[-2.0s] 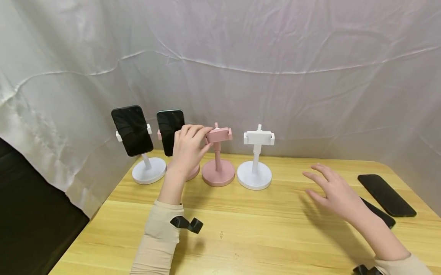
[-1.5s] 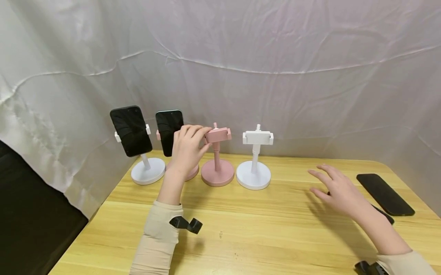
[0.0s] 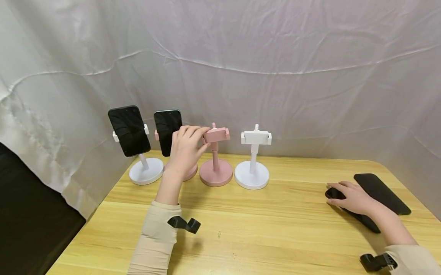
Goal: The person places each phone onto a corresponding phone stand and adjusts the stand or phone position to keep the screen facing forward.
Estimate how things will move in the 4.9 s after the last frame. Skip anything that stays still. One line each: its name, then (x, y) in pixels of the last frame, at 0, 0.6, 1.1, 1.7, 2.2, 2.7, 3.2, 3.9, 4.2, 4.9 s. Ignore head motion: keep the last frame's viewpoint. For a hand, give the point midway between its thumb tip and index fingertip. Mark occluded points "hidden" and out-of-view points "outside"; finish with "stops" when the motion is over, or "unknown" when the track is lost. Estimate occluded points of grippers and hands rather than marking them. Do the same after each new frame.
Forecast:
black smartphone: (354, 209) (354, 209) (356, 211) (356, 212) (355, 212) (353, 210) (351, 208) (350, 204) (351, 202) (350, 199)
right hand: (328, 192) (330, 195) (332, 196) (331, 198) (331, 198) (328, 193) (327, 191) (326, 188) (326, 186) (327, 184)

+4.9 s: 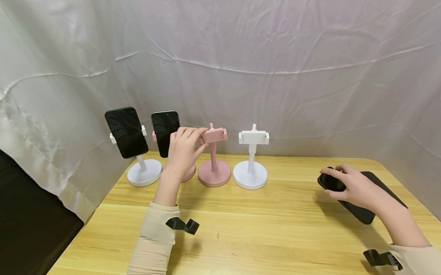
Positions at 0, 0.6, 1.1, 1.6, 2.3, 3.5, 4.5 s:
black smartphone: (347, 197) (341, 196) (336, 197) (329, 198) (322, 200) (305, 206) (278, 198)
right hand: (324, 182) (320, 183) (315, 185) (308, 187) (301, 191) (283, 203) (259, 198)

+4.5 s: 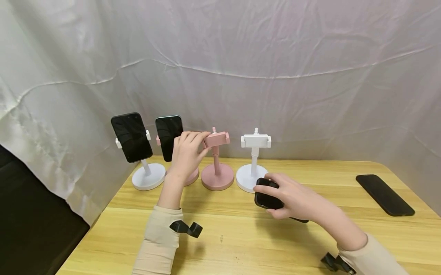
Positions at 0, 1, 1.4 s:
black smartphone: (281, 201) (265, 196) (259, 190)
right hand: (262, 201) (247, 197) (243, 190)

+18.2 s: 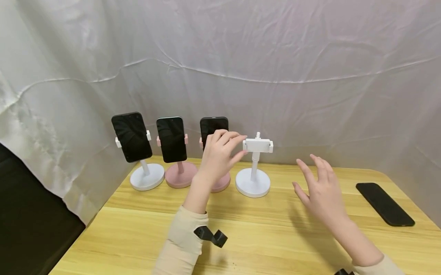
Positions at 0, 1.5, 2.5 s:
right hand: (297, 172) (359, 157) (371, 169)

